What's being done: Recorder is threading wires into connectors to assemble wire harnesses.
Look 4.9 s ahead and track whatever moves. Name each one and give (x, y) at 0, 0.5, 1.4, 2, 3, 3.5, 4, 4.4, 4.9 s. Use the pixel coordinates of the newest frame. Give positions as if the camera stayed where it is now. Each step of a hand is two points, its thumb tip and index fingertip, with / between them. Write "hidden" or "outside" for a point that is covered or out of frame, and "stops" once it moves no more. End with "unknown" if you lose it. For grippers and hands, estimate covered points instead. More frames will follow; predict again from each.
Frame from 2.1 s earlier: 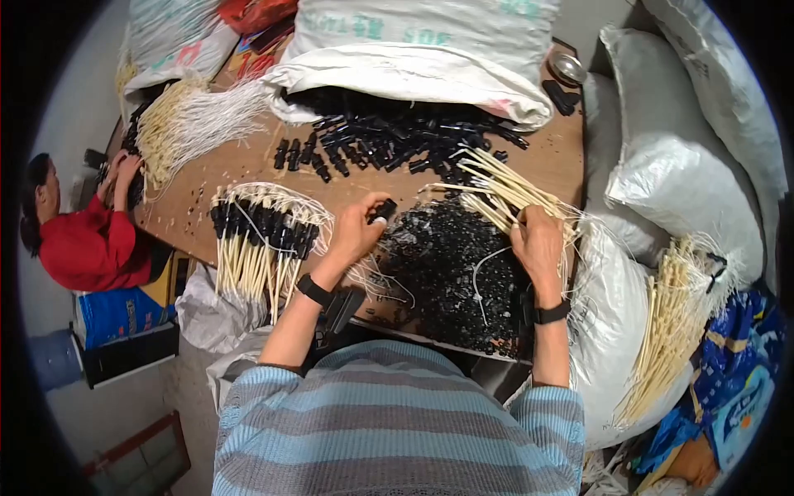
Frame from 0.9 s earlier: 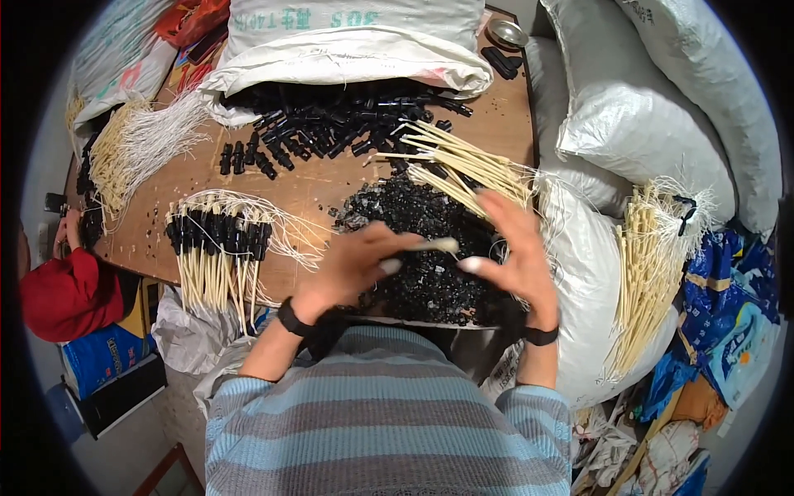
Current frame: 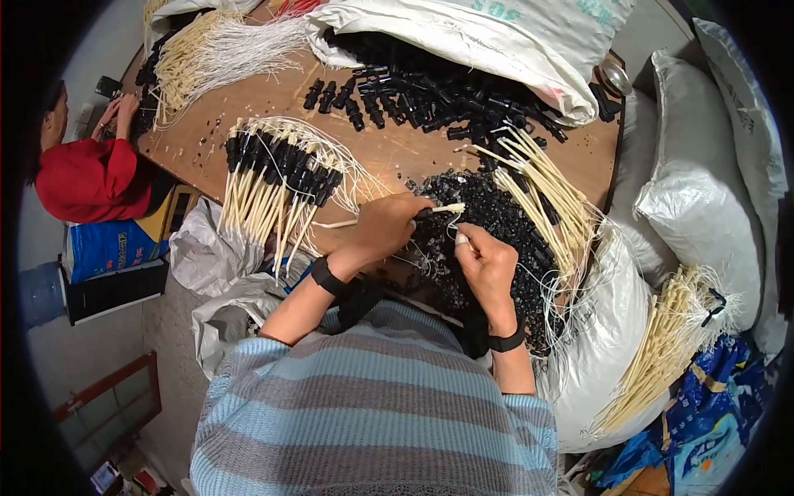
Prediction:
black plastic connector: (421, 215) (438, 231) (443, 251) (444, 245) (444, 230) (449, 231) (435, 233) (424, 219) hidden
cream sleeved wire: (434, 210) (445, 228) (405, 246) (407, 239) (387, 200) (374, 203) (348, 220) (331, 225) hidden
left hand: (408, 225)/(427, 205) (419, 236)/(440, 214) (369, 198)/(378, 186) (401, 183)/(413, 171) (435, 227)/(449, 213) (440, 231)/(453, 214) (420, 236)/(434, 220) (407, 226)/(417, 216) (420, 165)/(432, 140)
right hand: (462, 236)/(460, 225) (451, 237)/(449, 227) (459, 249)/(459, 242) (458, 240)/(457, 239) (452, 229)/(453, 220) (465, 238)/(464, 227) (458, 246)/(446, 228) (426, 228)/(433, 215) (478, 220)/(485, 209)

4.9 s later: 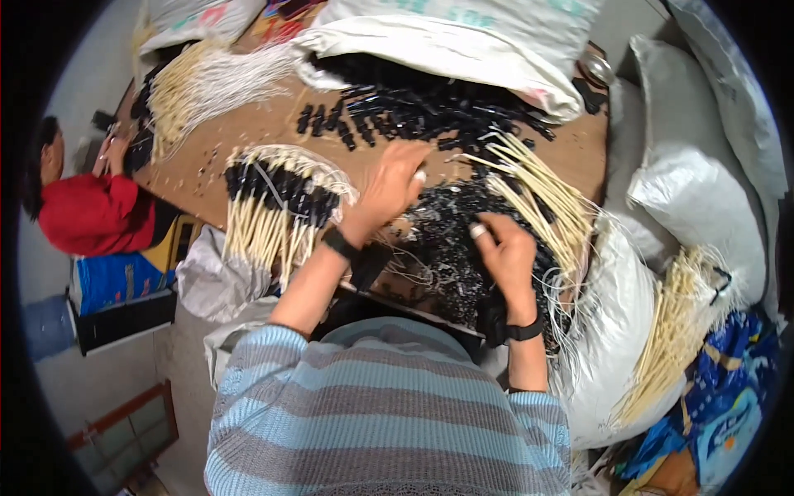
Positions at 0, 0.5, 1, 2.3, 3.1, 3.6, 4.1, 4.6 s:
black plastic connector: hidden (418, 175) (415, 202) hidden (422, 236) (429, 243) (431, 246) (437, 250)
cream sleeved wire: hidden (524, 210) (480, 210) (453, 271) (435, 229) (448, 238) (450, 242) (451, 247)
left hand: (415, 179)/(425, 153) (405, 181)/(409, 168) (415, 211)/(426, 189) (445, 266)/(471, 249) (409, 242)/(425, 225) (418, 251)/(433, 234) (419, 254)/(435, 236) (424, 259)/(441, 240)
right hand: (477, 227)/(483, 216) (544, 232)/(548, 228) (514, 233)/(511, 219) (471, 244)/(472, 208) (453, 249)/(452, 242) (448, 253)/(447, 246) (450, 255)/(449, 251) (454, 257)/(452, 251)

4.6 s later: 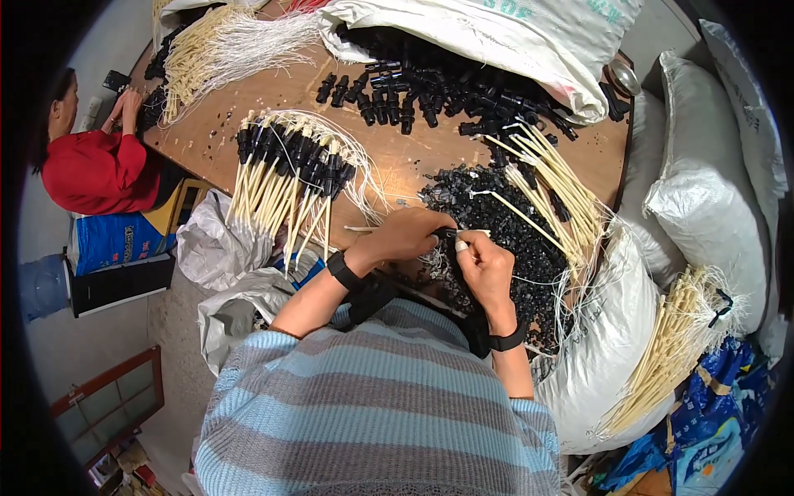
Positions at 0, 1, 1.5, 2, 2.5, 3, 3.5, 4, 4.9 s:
black plastic connector: (447, 234) (445, 241) (444, 245) (429, 229) (422, 214) (456, 232) (452, 230) (448, 233) (444, 235)
cream sleeved wire: (462, 232) (368, 221) (402, 242) (400, 227) (345, 206) (452, 230) (468, 244) (463, 237) (460, 241)
left hand: (432, 242)/(451, 225) (442, 235)/(448, 237) (393, 201)/(401, 190) (411, 200)/(412, 190) (407, 195)/(411, 176) (451, 228)/(459, 218) (441, 227)/(441, 222) (438, 223)/(437, 221) (437, 220)/(437, 219)
right hand: (464, 243)/(463, 236) (457, 244)/(450, 236) (460, 243)/(457, 240) (439, 215)/(439, 219) (432, 204)/(428, 202) (464, 232)/(463, 228) (455, 237)/(457, 232) (455, 238)/(453, 231) (457, 236)/(459, 226)

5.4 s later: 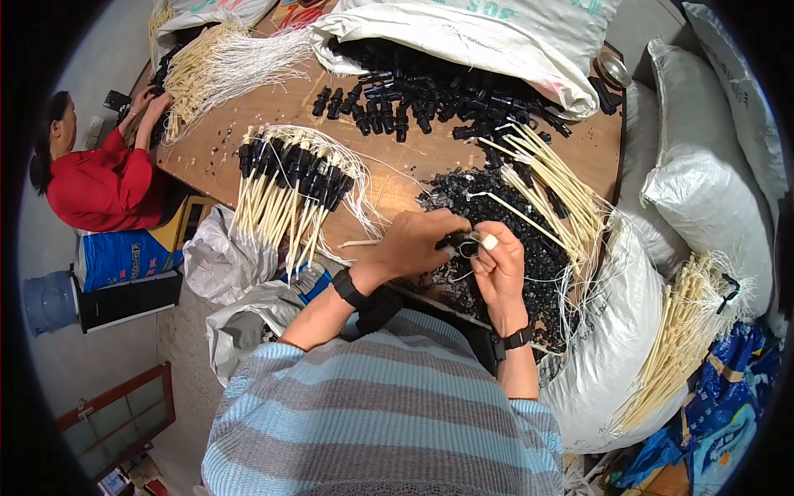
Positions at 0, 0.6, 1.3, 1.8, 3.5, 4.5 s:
black plastic connector: (455, 239) (432, 241) hidden hidden hidden hidden
cream sleeved wire: (366, 243) (348, 253) hidden hidden hidden hidden
black plastic connector: hidden hidden hidden hidden (426, 170) (410, 176)
cream sleeved wire: hidden hidden hidden hidden (508, 183) (459, 201)
bundle of assembled wire harnesses: (289, 182) (289, 182) (298, 184) (283, 171) (267, 168) (267, 168)
left hand: (443, 249)/(462, 227) (426, 248)/(438, 231) (271, 158)/(262, 135) (267, 170)/(245, 131) (412, 182)/(431, 168) (401, 184)/(417, 167)
right hand: (481, 238)/(475, 224) (440, 244)/(441, 230) (346, 225)/(370, 181) (307, 191)/(345, 157) (534, 215)/(535, 205) (487, 237)/(482, 221)

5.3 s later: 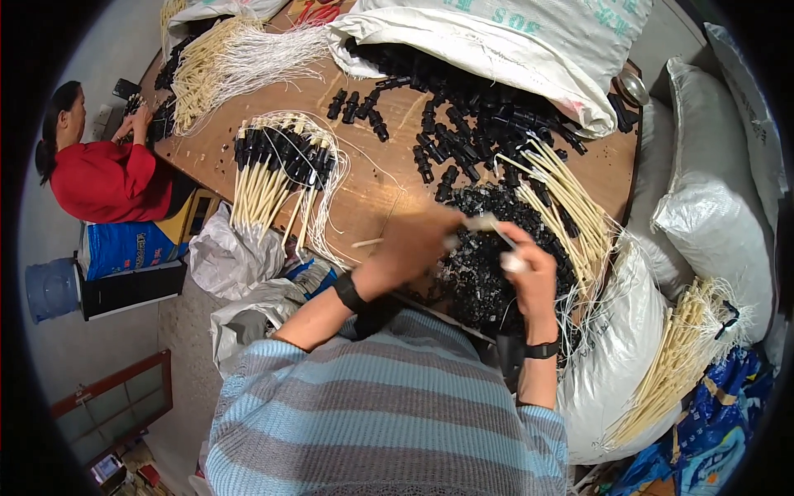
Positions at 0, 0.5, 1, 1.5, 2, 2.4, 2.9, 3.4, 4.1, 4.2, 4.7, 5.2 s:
black plastic connector: (428, 201) (430, 211) (444, 234) (453, 254) (454, 260) (455, 264) (455, 249) (457, 237) (447, 244) (455, 246) (329, 171) (340, 189)
cream sleeved wire: (471, 224) (449, 197) (455, 230) (380, 240) (371, 242) (418, 262) (377, 247) (386, 223) (367, 233) (368, 231) (289, 231) (324, 227)
left hand: (451, 239)/(454, 228) (439, 230)/(445, 222) (428, 239)/(447, 221) (436, 252)/(458, 236) (440, 255)/(451, 247) (410, 222)/(421, 213) (438, 238)/(455, 231) (454, 237)/(468, 215) (440, 248)/(455, 233) (440, 250)/(451, 237) (341, 187)/(333, 163) (423, 175)/(418, 169)
right hand: (513, 258)/(514, 251) (466, 250)/(474, 245) (473, 251)/(472, 242) (466, 257)/(463, 245) (459, 260)/(456, 253) (470, 262)/(466, 259) (466, 248)/(463, 249) (467, 239)/(461, 239) (471, 259)/(465, 242) (465, 257)/(467, 245) (452, 259)/(461, 231) (564, 239)/(568, 237)

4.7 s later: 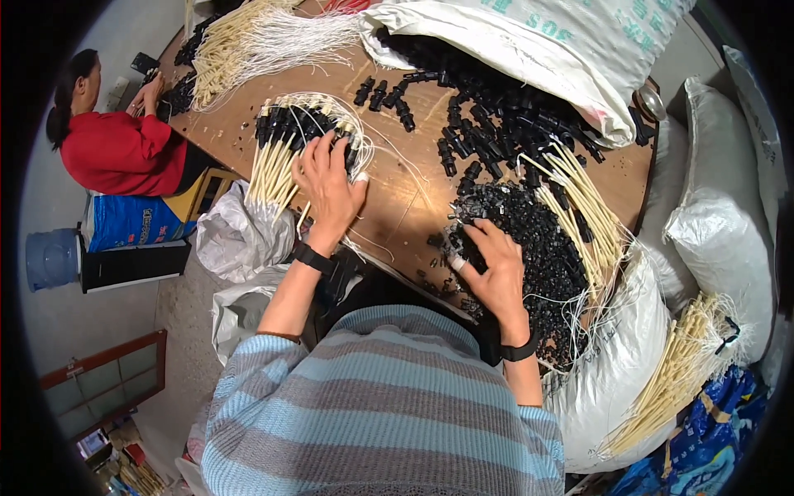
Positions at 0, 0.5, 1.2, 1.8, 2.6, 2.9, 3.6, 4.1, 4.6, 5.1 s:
black plastic connector: (351, 156) (361, 176) stops
cream sleeved wire: (305, 213) (341, 212) stops
black plastic connector: hidden hidden (450, 202) (452, 213) (456, 228) (461, 232) (462, 249) (469, 258) (471, 250) (467, 237)
cream sleeved wire: hidden (559, 219) (514, 224) (499, 248) (476, 225) (481, 230) (392, 228) (435, 251) (482, 245) (402, 225)
left hand: (362, 174)/(356, 149) (443, 170)/(438, 164) (439, 208)/(458, 189) (471, 242)/(484, 234) (441, 232)/(459, 218) (443, 237)/(464, 223) (456, 242)/(468, 234) (430, 202)/(441, 194) (459, 229)/(477, 211) (466, 238)/(477, 223)
right hand: (468, 254)/(479, 227) (575, 244)/(579, 243) (531, 248)/(532, 234) (515, 248)/(520, 230) (481, 247)/(482, 240) (485, 247)/(484, 240) (473, 251)/(474, 244) (484, 258)/(481, 250) (483, 248)/(476, 245) (479, 240)/(474, 239)

